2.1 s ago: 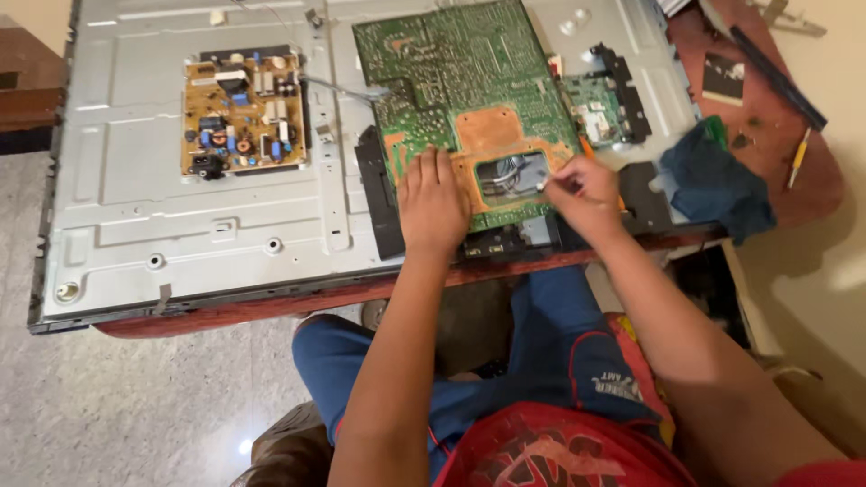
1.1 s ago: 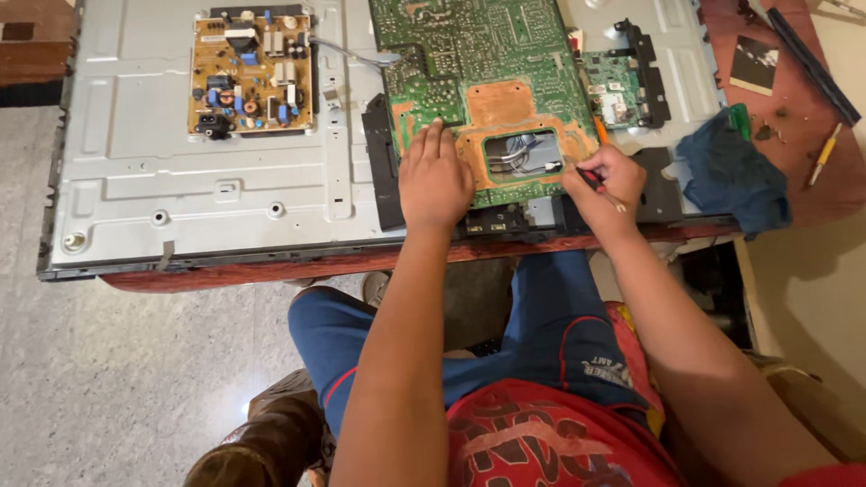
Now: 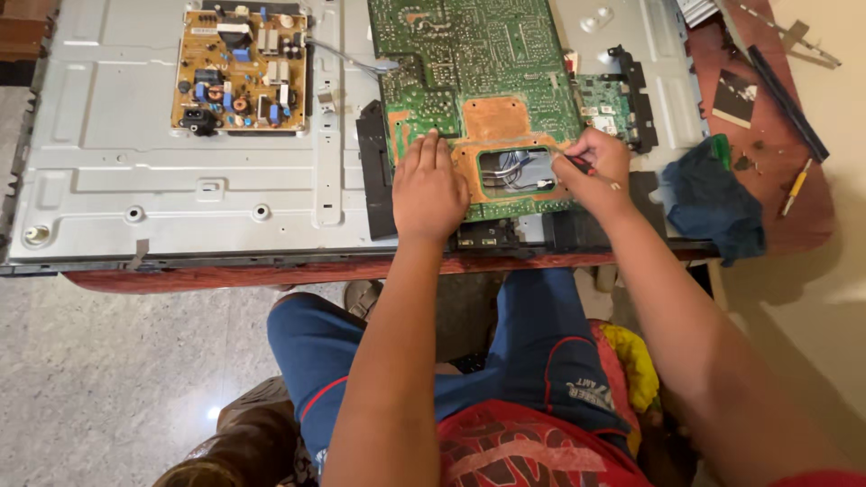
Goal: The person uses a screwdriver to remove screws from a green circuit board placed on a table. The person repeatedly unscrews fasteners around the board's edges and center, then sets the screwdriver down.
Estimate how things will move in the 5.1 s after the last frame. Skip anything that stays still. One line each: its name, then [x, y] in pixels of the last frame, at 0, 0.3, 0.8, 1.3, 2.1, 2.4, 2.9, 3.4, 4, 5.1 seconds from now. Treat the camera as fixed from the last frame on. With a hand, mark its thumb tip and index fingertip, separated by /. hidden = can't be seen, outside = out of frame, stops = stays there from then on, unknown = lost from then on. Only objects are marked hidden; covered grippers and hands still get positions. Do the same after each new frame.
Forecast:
red and black screwdriver: [580, 164] [590, 200] [606, 149] [582, 126] [583, 133] [582, 132] [582, 147] [597, 106] [593, 112] [582, 112]
right hand: [558, 161]/[571, 160] [565, 192]/[578, 192] [582, 135]/[584, 145] [586, 97]/[575, 144] [574, 110]/[579, 140] [570, 112]/[577, 143] [580, 128]/[587, 156] [617, 82]/[601, 120] [587, 89]/[587, 127] [563, 105]/[576, 131]

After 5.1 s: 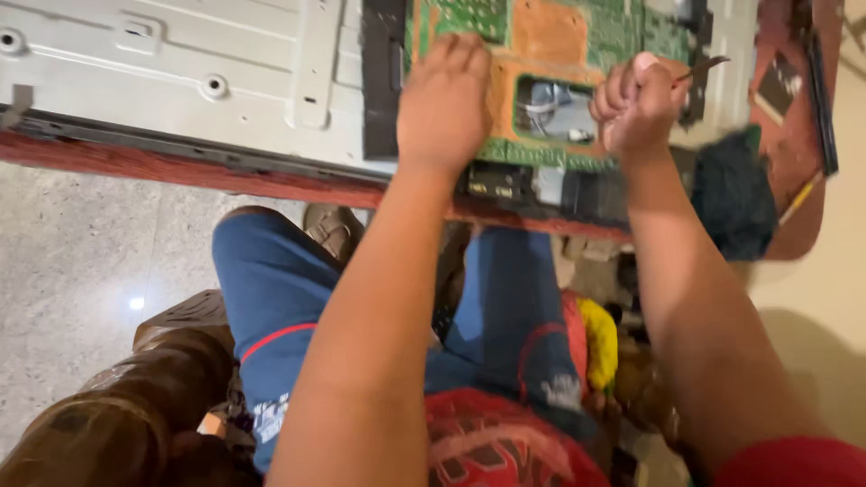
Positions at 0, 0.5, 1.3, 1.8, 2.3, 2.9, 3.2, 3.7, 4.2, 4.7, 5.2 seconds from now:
red and black screwdriver: [667, 82] [718, 84] [693, 90] [654, 75] [658, 119] [647, 82] [649, 69] [667, 114] [662, 107] [675, 93] [672, 89]
left hand: [477, 91]/[485, 55] [482, 103]/[489, 63] [480, 97]/[484, 67] [475, 99]/[484, 70] [475, 100]/[483, 72] [476, 104]/[482, 88] [480, 98]/[483, 83] [476, 101]/[484, 73] [584, 126]/[564, 87] [730, 143]/[721, 107] [630, 140]/[631, 106]
right hand: [649, 65]/[647, 104] [731, 46]/[692, 98] [708, 54]/[671, 102] [652, 43]/[642, 87] [641, 106]/[639, 144] [668, 53]/[648, 99] [684, 36]/[657, 88] [663, 87]/[644, 129] [649, 79]/[635, 113] [651, 73]/[632, 107] [659, 63]/[643, 102]

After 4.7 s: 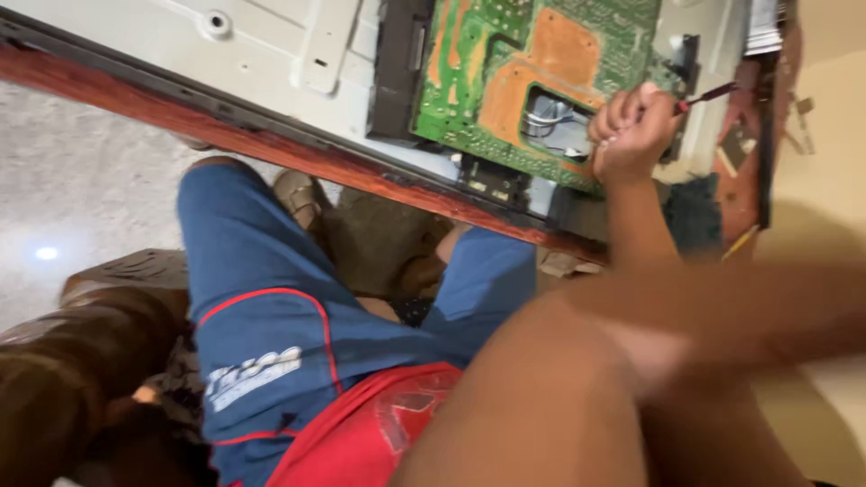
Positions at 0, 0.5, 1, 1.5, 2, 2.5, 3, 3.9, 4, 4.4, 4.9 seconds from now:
red and black screwdriver: [670, 108] [667, 104] [665, 139] [677, 204] [634, 195] [650, 155] [644, 113] [639, 121] [647, 120] [652, 207] [659, 198]
left hand: [721, 158]/[716, 124] [634, 143]/[637, 111] [498, 88]/[478, 31] [501, 91]/[486, 34] [505, 91]/[488, 34] [505, 93]/[486, 33] [505, 91]/[488, 27] [506, 86]/[489, 26] [504, 85]/[489, 26] [506, 94]/[488, 26] [508, 82]/[493, 23]
right hand: [650, 86]/[627, 117] [658, 78]/[639, 114] [653, 119]/[630, 154] [645, 168]/[647, 177] [609, 162]/[616, 172] [609, 134]/[614, 139] [596, 126]/[606, 116] [596, 141]/[603, 137] [598, 141]/[606, 137] [614, 159]/[627, 161] [629, 153]/[623, 149]

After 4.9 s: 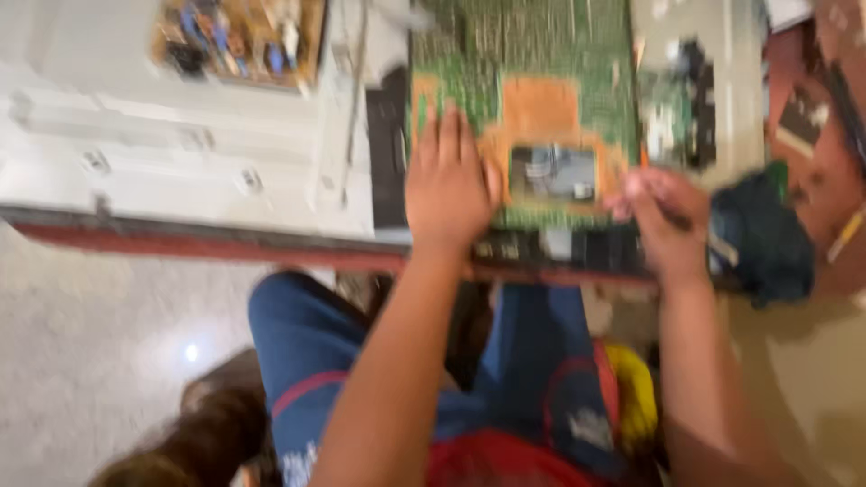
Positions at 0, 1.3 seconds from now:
red and black screwdriver: [677, 219] [669, 194]
left hand: [481, 153]/[455, 108] [483, 161]/[460, 125]
right hand: [631, 180]/[625, 177] [627, 163]/[629, 179]

